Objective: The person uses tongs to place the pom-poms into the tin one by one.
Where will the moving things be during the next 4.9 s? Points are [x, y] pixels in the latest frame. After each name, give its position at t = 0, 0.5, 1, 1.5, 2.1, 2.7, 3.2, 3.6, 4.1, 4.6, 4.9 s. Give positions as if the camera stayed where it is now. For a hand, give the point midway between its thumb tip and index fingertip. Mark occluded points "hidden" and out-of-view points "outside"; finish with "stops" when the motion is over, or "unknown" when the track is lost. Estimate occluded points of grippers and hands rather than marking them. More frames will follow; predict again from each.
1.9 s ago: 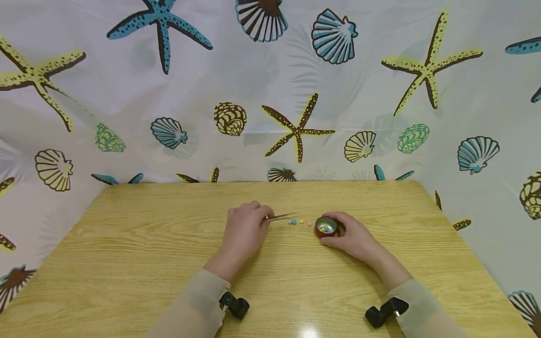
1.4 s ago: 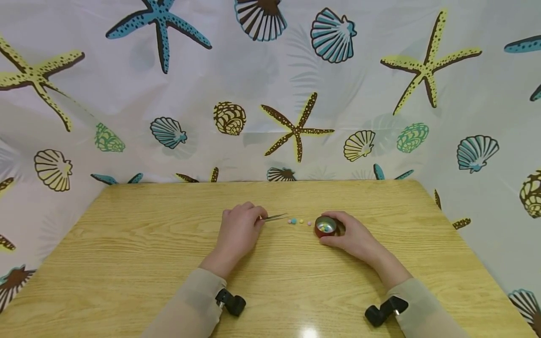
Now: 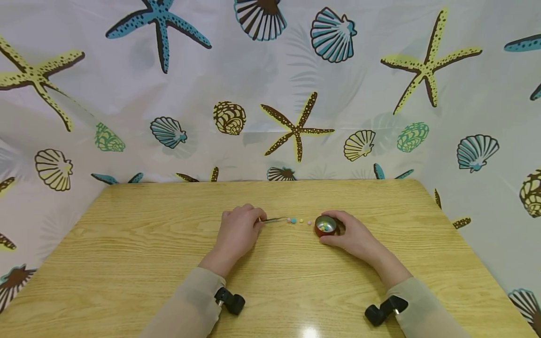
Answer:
metal tweezers: [272, 220] [273, 215] [289, 212] [305, 218] [307, 222] [297, 217] [282, 215] [278, 217] [277, 220] stops
small peach pom-pom: [288, 220] [289, 213] [305, 211] [323, 218] hidden hidden hidden hidden hidden hidden hidden
left hand: [251, 216] [252, 212] [266, 211] [280, 215] [283, 218] [274, 213] [260, 212] [257, 214] stops

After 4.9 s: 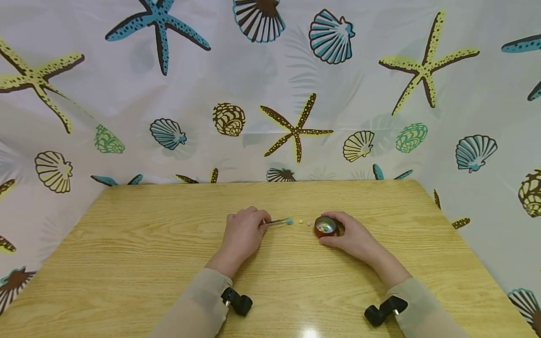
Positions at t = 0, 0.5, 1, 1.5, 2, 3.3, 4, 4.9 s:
metal tweezers: [275, 222] [279, 216] [299, 214] [307, 221] [305, 222] [285, 218] stops
blue pom-pom: [289, 222] [294, 214] [314, 213] [322, 220] [322, 225] hidden hidden hidden
left hand: [255, 218] [259, 213] [276, 211] [284, 217] [282, 218] [264, 215] stops

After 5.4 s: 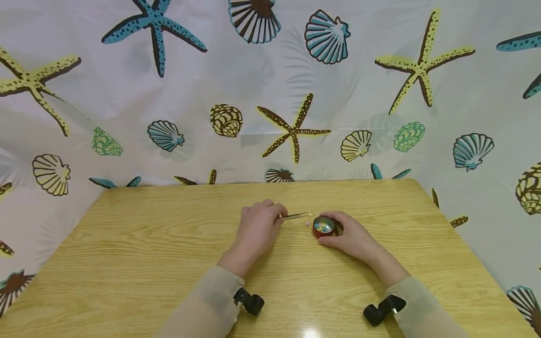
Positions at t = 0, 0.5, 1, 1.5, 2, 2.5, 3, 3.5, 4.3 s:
metal tweezers: [293, 216] [309, 222] [309, 225] [301, 221] [292, 220] [291, 222] [291, 223] [291, 222] [303, 218]
small yellow pom-pom: [310, 214] [326, 222] hidden hidden hidden hidden hidden hidden hidden
small pink pom-pom: [307, 223] [307, 223] [307, 223] [307, 223] [307, 223] [307, 223] [307, 223] [307, 222] [320, 218]
left hand: [270, 213] [283, 217] [286, 219] [279, 216] [270, 216] [268, 218] [269, 219] [268, 218] [278, 215]

